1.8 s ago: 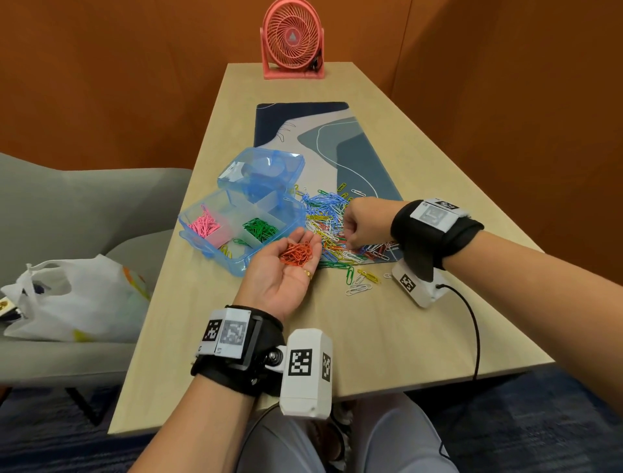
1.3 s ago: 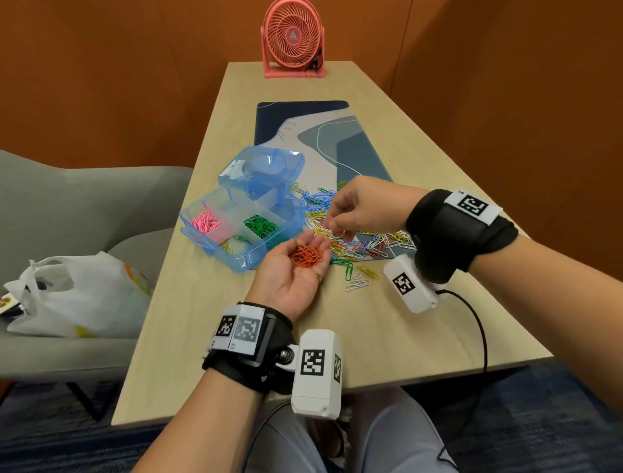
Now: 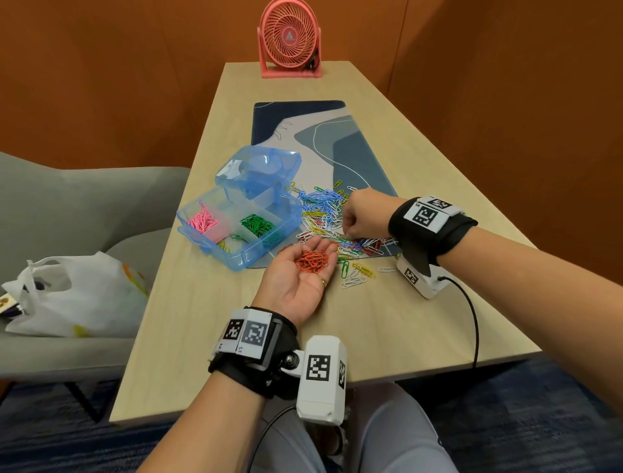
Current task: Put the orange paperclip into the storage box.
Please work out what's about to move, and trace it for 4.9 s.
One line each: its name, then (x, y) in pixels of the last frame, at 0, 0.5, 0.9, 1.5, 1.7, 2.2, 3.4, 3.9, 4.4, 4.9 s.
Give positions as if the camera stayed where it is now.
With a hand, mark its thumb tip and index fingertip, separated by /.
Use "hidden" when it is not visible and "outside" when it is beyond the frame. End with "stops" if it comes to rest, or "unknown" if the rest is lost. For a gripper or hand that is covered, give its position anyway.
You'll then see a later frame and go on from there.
bunch of orange paperclips: (312, 260) (311, 260) (321, 263) (320, 262) (320, 262) (321, 263) (301, 256) (289, 258) (287, 259) (292, 258)
left hand: (306, 245)/(325, 239) (304, 244)/(325, 239) (314, 246)/(333, 242) (312, 246)/(332, 241) (311, 246)/(332, 241) (313, 246)/(331, 243) (293, 242)/(310, 233) (281, 246)/(298, 238) (278, 247)/(294, 239) (283, 243)/(301, 236)
right hand: (349, 232)/(349, 237) (348, 221)/(352, 220) (366, 225)/(358, 233) (380, 236)/(378, 241) (367, 252)/(366, 251) (367, 243)/(368, 241) (355, 246)/(362, 243) (361, 228)/(365, 234) (342, 235)/(334, 238) (305, 227)/(308, 229)

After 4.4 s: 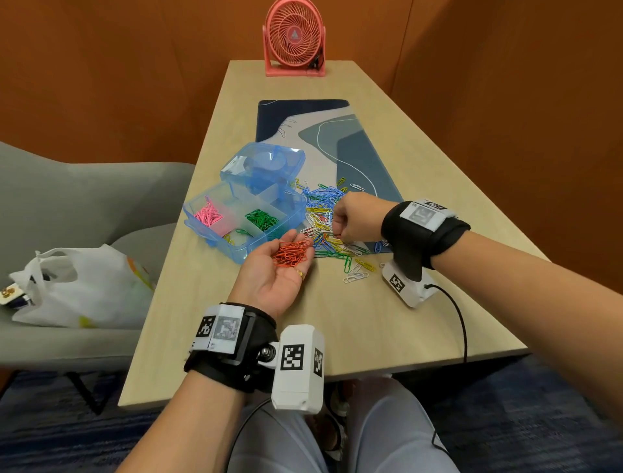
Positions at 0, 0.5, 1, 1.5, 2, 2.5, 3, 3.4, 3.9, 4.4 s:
bunch of orange paperclips: (291, 253) (296, 252) (287, 253) (288, 253) (286, 254) (290, 252) (269, 257) stops
left hand: (283, 241)/(299, 233) (288, 238)/(305, 231) (279, 239)/(295, 231) (279, 241)/(297, 233) (276, 242)/(293, 234) (280, 241)/(297, 233) (261, 244)/(278, 236) stops
right hand: (345, 231)/(337, 234) (310, 222)/(313, 224) (339, 230)/(335, 233) (341, 230)/(336, 234) (339, 229)/(340, 236) (308, 221)/(306, 223) (340, 231)/(328, 243) (327, 229)/(317, 238) (320, 238)/(322, 240) (311, 236)/(306, 240)

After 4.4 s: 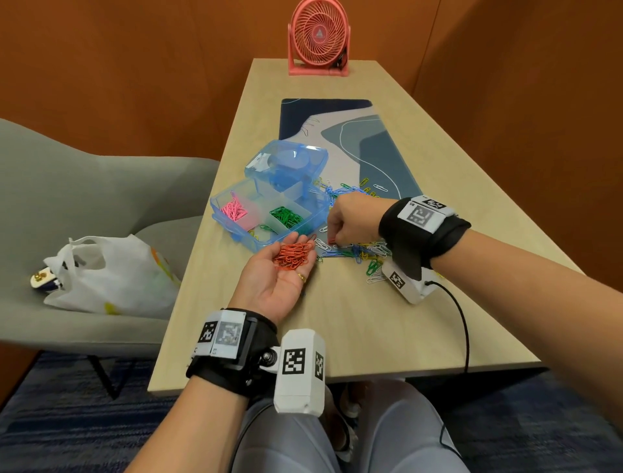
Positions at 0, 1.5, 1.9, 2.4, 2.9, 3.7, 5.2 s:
bunch of orange paperclips: (293, 256) (283, 257) (291, 254) (305, 248) (305, 247) (308, 248) (320, 246)
left hand: (283, 243)/(302, 236) (275, 246)/(292, 239) (284, 242)/(301, 236) (298, 237)/(316, 232) (298, 237)/(315, 232) (300, 237)/(318, 232) (310, 234)/(328, 229)
right hand: (335, 235)/(329, 239) (320, 230)/(314, 237) (350, 210)/(354, 210) (347, 216)/(346, 214) (359, 206)/(358, 210) (363, 219)/(362, 215) (340, 226)/(339, 222)

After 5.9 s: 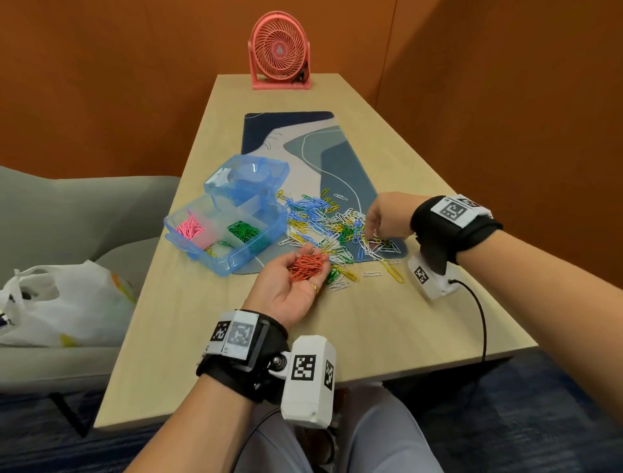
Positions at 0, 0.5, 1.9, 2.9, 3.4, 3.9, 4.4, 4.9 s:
right hand: (382, 228)/(365, 238) (378, 231)/(355, 239) (374, 237)/(373, 234) (374, 229)/(365, 229) (371, 241)/(369, 238) (373, 238)/(373, 238) (371, 235)/(369, 235) (361, 242)/(363, 239)

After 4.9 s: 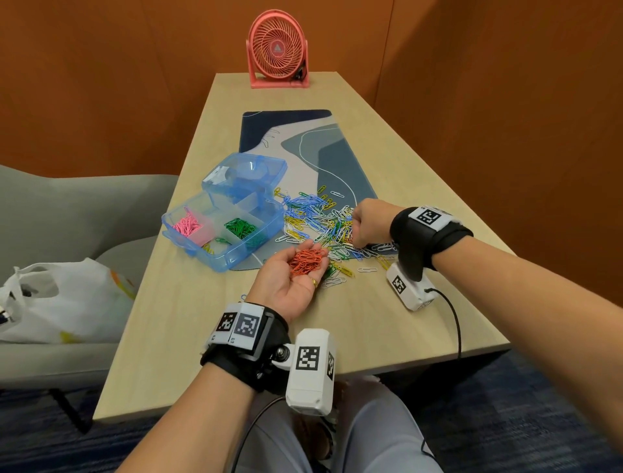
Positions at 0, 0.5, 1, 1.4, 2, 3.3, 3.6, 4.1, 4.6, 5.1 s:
bunch of orange paperclips: (307, 260) (312, 260) (315, 260) (315, 260) (308, 261) (301, 258) (300, 258) (298, 256) (292, 256) (284, 254)
left hand: (301, 248)/(316, 244) (308, 248)/(321, 242) (311, 247)/(324, 242) (308, 249)/(324, 243) (303, 249)/(315, 245) (294, 247)/(309, 240) (293, 246)/(307, 241) (291, 246)/(305, 239) (285, 244)/(301, 238) (277, 244)/(290, 237)
right hand: (357, 238)/(359, 236) (321, 246)/(317, 242) (385, 204)/(384, 209) (379, 225)/(384, 224) (372, 229)/(377, 222) (352, 211)/(319, 220) (352, 208)/(328, 215) (324, 216)/(332, 214) (335, 214)/(342, 212) (285, 220)/(282, 222)

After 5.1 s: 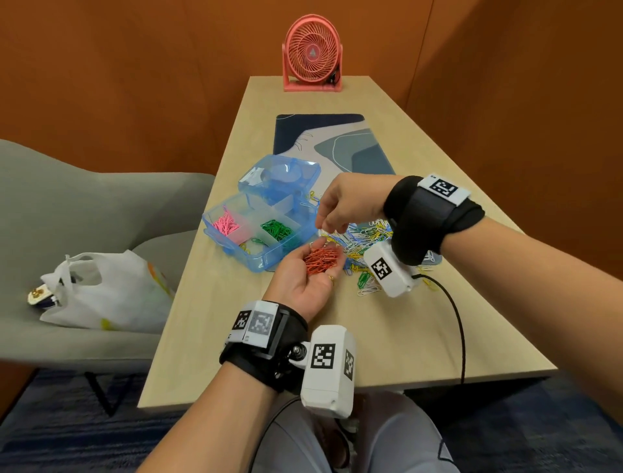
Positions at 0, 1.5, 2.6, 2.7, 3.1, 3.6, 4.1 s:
translucent blue storage box: (263, 216) (286, 247) (308, 287) (309, 289) (310, 293) (309, 272) (290, 221)
bunch of orange paperclips: (321, 258) (258, 240) (279, 322) (279, 325) (282, 333) (282, 304) hidden
left hand: (314, 248)/(328, 242) (262, 224)/(267, 224) (287, 282)/(296, 280) (285, 290)/(298, 288) (284, 295)/(281, 291) (287, 280)/(285, 278) (296, 273)/(281, 258)
right hand: (324, 225)/(320, 226) (342, 235)/(334, 245) (334, 251)/(322, 263) (332, 253)/(320, 265) (328, 254)/(316, 267) (340, 242)/(329, 253) (332, 207)/(329, 214)

